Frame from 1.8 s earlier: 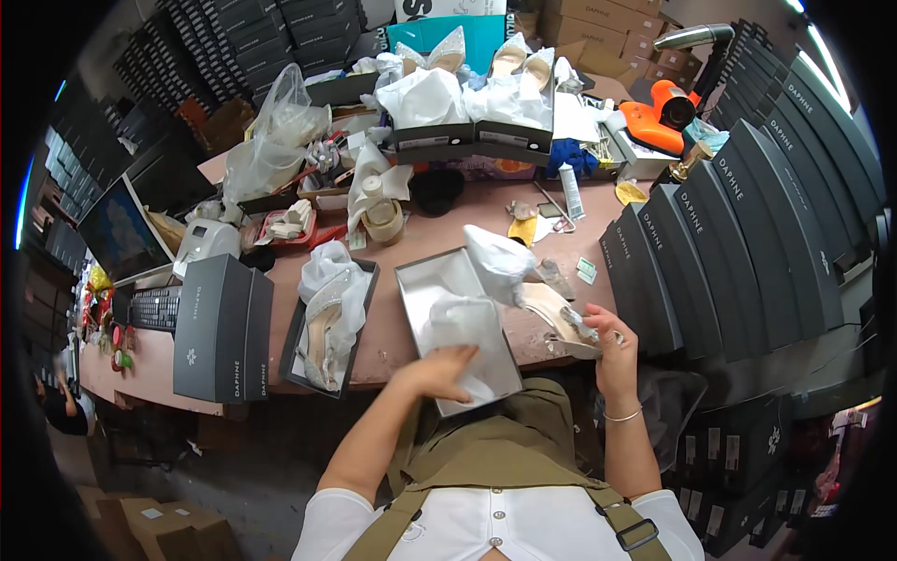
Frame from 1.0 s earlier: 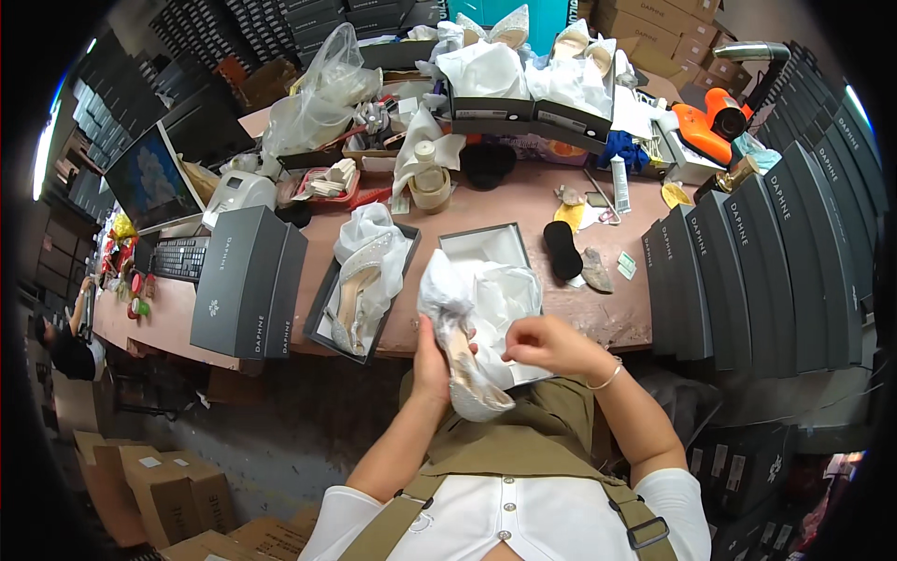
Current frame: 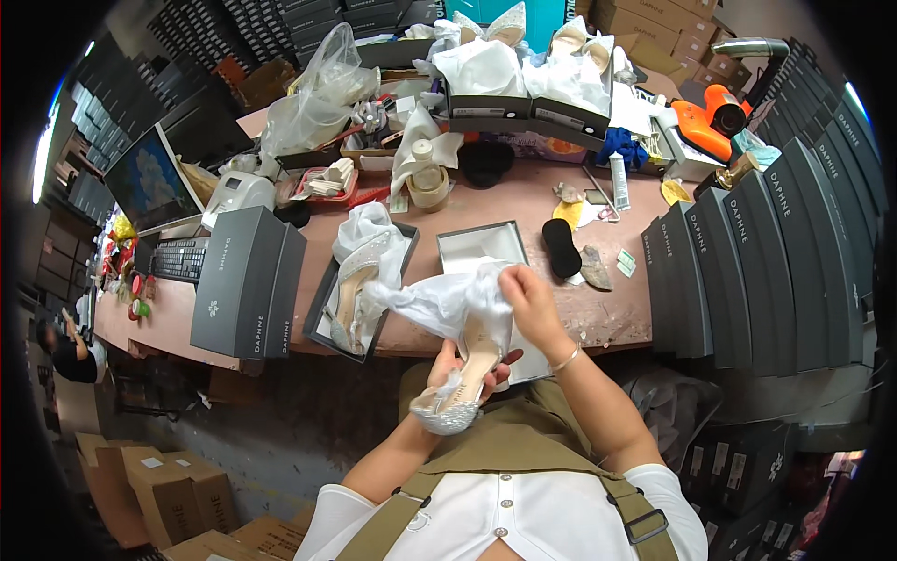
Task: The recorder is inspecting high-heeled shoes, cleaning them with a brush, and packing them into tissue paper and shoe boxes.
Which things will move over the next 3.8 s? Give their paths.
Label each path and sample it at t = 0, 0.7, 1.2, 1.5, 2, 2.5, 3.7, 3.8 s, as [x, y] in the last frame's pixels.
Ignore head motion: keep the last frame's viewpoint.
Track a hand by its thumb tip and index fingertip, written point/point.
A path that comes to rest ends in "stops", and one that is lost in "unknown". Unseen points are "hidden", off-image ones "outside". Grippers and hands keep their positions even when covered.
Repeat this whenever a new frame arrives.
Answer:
silver glitter high-heeled shoe: [474, 358] [463, 328] [461, 343] [448, 347] [454, 356] [445, 386] [394, 349] [393, 351]
long white wrapping sheet: [446, 302] [484, 285] stops
left hand: [451, 331]/[509, 341] [417, 319]/[472, 307] [415, 292]/[459, 289] [394, 292]/[431, 285] [408, 324]/[459, 324] [460, 377]/[473, 373] [414, 328]/[422, 342] [414, 328]/[422, 341]
right hand: [503, 282]/[503, 280] [483, 344]/[470, 329] [434, 360]/[448, 327] [417, 355]/[426, 320] [483, 385]/[470, 354] [482, 371]/[474, 325] [467, 388]/[462, 383] [468, 385]/[464, 381]

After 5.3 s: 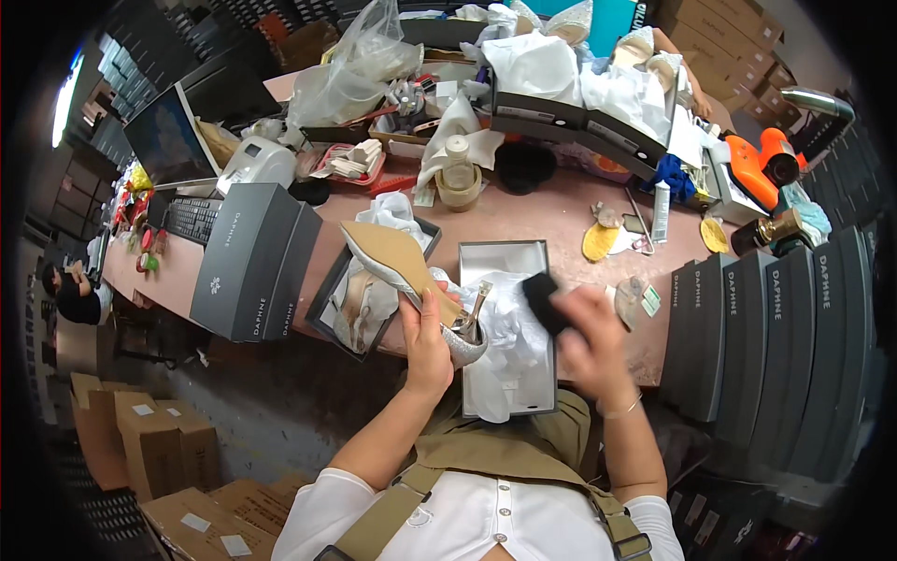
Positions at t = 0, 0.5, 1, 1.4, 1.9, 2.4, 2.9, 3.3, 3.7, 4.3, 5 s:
silver glitter high-heeled shoe: [413, 285] [384, 316] [412, 286] [494, 322] [461, 327] [461, 327] [461, 327] [461, 327] [470, 319] [492, 309] [530, 315]
silver glitter high-heeled shoe: [357, 297] [357, 297] [357, 297] [357, 297] [316, 256] [358, 314] [367, 325] [350, 270] [352, 249] stops
black sponge brush: [547, 303] [462, 386] [553, 331] [574, 291] [571, 280] [513, 362] [443, 391] [599, 310] stops
long white wrapping sheet: [505, 309] [505, 309] [505, 309] [505, 309] [505, 309] [505, 309] [505, 309] [505, 309] [507, 307] [632, 263] [485, 320]
left hand: [427, 293]/[429, 275] [377, 331]/[417, 314] [377, 304]/[432, 300] [453, 312]/[448, 293] [334, 269]/[334, 252] [370, 312]/[388, 282] [389, 358]/[409, 314] [361, 294]/[354, 277] [447, 343]/[450, 318] [493, 319]/[484, 292] [463, 303]/[452, 286]
right hand: [563, 329]/[556, 296] [487, 413]/[464, 396] [552, 363]/[551, 334] [508, 351]/[524, 306] [578, 287]/[583, 264] [518, 391]/[508, 359] [474, 416]/[450, 396] [550, 332]/[551, 316] [508, 338]/[501, 323] [636, 292]/[636, 274] [522, 375]/[548, 325]

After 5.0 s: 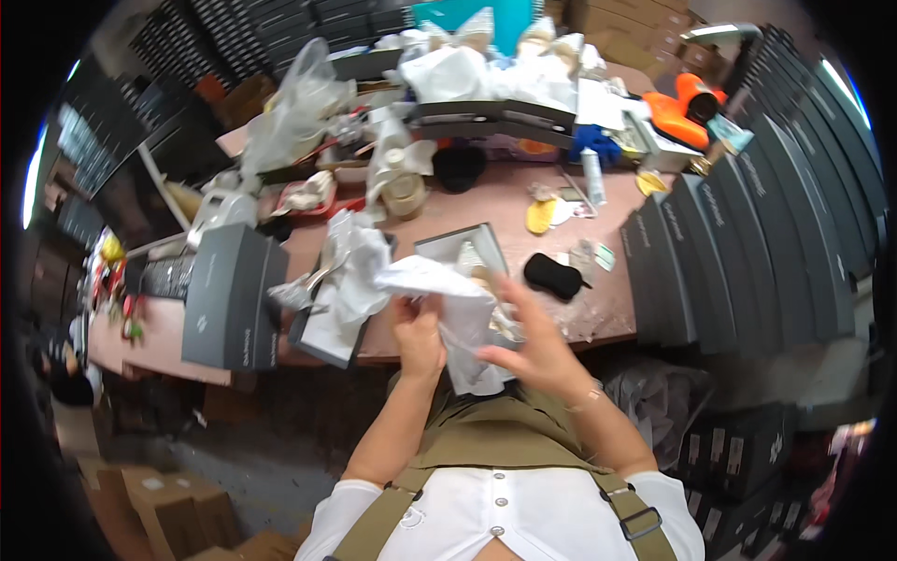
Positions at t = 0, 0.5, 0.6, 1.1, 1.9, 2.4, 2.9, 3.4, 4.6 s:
long white wrapping sheet: [446, 295] [404, 295] [404, 295] [404, 295] [404, 295] [404, 295] [404, 295] [404, 295] [388, 301]
closed gray Daphne shoe box: [642, 278] [642, 278] [642, 278] [665, 331] [640, 347] [718, 447] [845, 388] [789, 224] [789, 224]
stack of three gray Daphne shoe boxes: [729, 241] [729, 241] [729, 241] [732, 232] [683, 215] [683, 219] [696, 254] stops
left hand: [424, 287]/[411, 276] [339, 251]/[330, 236] [433, 250]/[427, 224] [667, 277]/[645, 283] [621, 273]/[629, 280] [623, 277]/[615, 287] [772, 345]/[775, 228] [744, 278]/[745, 218] [384, 297]/[369, 290]
right hand: [491, 335]/[502, 284] [601, 347]/[602, 333] [665, 363]/[666, 352] [724, 335]/[727, 326] [676, 354]/[674, 362] [722, 484]/[745, 483] [814, 508]/[828, 478] [800, 393]/[808, 364] [409, 282]/[408, 273]

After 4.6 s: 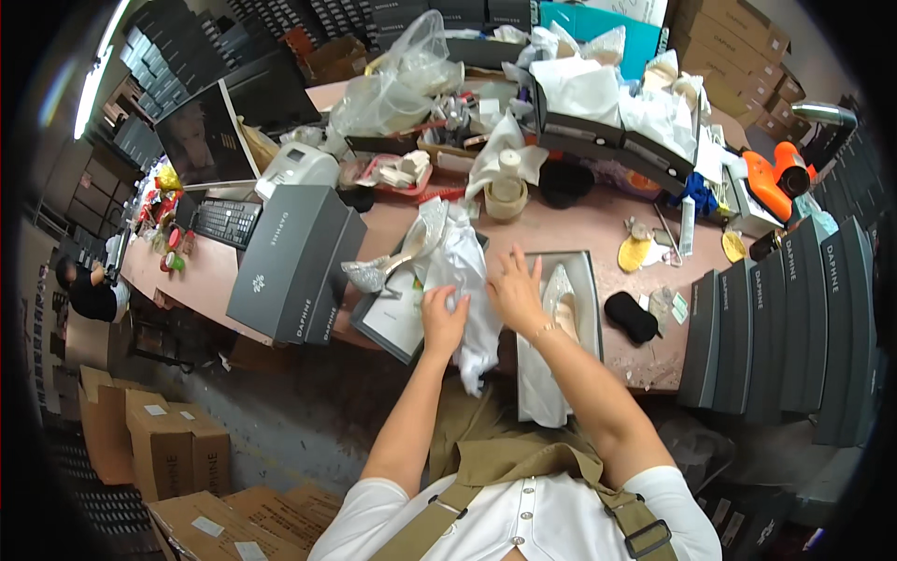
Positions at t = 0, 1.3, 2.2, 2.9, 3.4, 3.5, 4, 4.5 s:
long white wrapping sheet: [467, 302] [603, 346] [484, 272] [499, 331] [535, 359] [526, 354] [541, 379] [562, 383]
small translucent plastic bag: hidden [633, 343] [690, 309] stops
left hand: [464, 297]/[450, 285] [579, 325]/[577, 291] [409, 267]/[409, 254] [401, 282]/[390, 271] [423, 294]/[425, 294] [420, 292]/[424, 294] [519, 350]/[522, 337] [501, 352]/[496, 344]
right hand: [494, 288]/[494, 278] [671, 326]/[658, 339] [687, 269]/[692, 264] [602, 360]/[611, 350] [636, 394]/[644, 352] [594, 381]/[599, 337] [564, 385]/[567, 352] [671, 375]/[673, 366]

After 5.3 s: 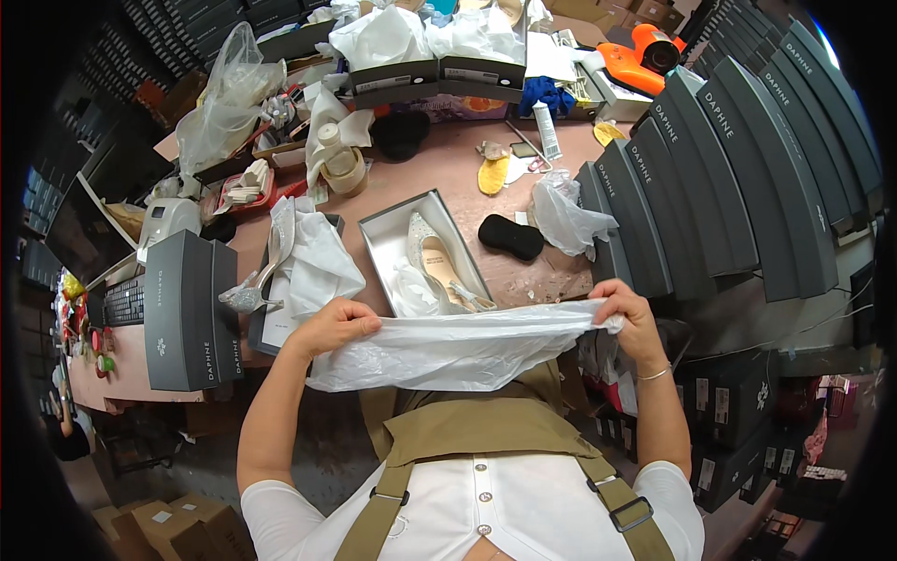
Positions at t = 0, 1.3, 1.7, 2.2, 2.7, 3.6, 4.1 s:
silver glitter high-heeled shoe: [437, 264] [437, 264] [437, 264] [437, 264] [437, 264] [443, 270] [442, 388]
long white wrapping sheet: [460, 348] [432, 311] [458, 337] [427, 310] [439, 302] [548, 213] [451, 265]
left hand: [377, 327]/[374, 334] [362, 288]/[397, 261] [373, 278]/[395, 261] [333, 260]/[319, 246] [342, 250]/[329, 236] [445, 281]/[449, 277] [459, 371]/[467, 343]
right hand: [603, 314]/[601, 319] [470, 342]/[450, 342] [488, 336]/[466, 330] [552, 346]/[553, 341] [545, 320]/[550, 280] [553, 240]/[548, 211] [473, 317]/[441, 280]

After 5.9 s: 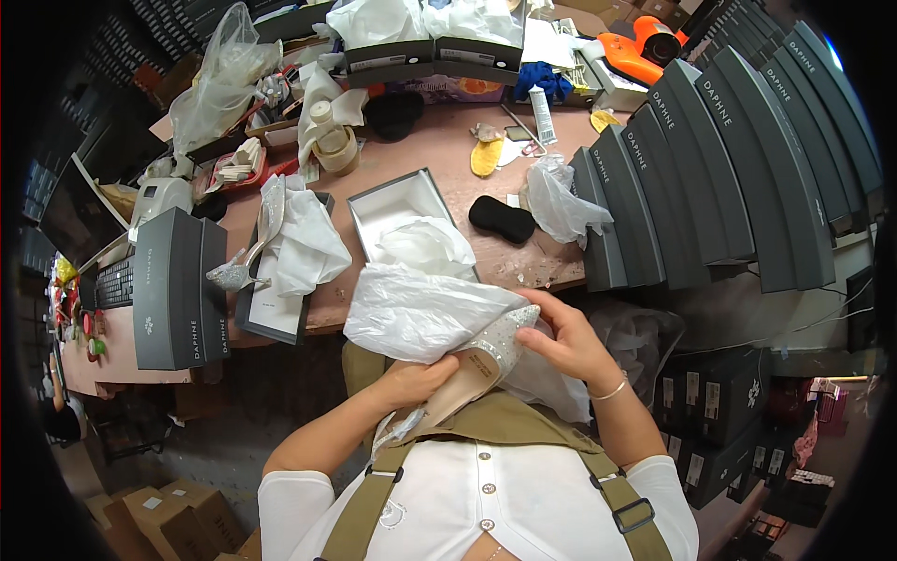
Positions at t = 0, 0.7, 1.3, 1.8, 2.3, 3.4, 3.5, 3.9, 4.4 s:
silver glitter high-heeled shoe: [469, 372] [457, 392] [460, 380] [429, 379] [438, 389] [430, 334] [447, 332] [452, 337] [442, 335]
long white wrapping sheet: [442, 320] [426, 327] [427, 370] [459, 356] [482, 361] [464, 288] [454, 279] [452, 286] [435, 290]
left hand: [457, 363]/[466, 344] [467, 369]/[473, 342] [449, 367]/[457, 338] [447, 351]/[449, 313] [444, 374]/[455, 329] [433, 302]/[420, 257] [444, 301]/[423, 255] [432, 316]/[429, 268] [430, 309]/[420, 262]
right hand: [528, 337]/[520, 301] [464, 324]/[458, 306] [468, 333]/[454, 321] [488, 384]/[485, 381] [472, 414]/[473, 401] [476, 272]/[484, 270] [449, 283]/[459, 266] [450, 355]/[437, 309] [460, 339]/[451, 315]

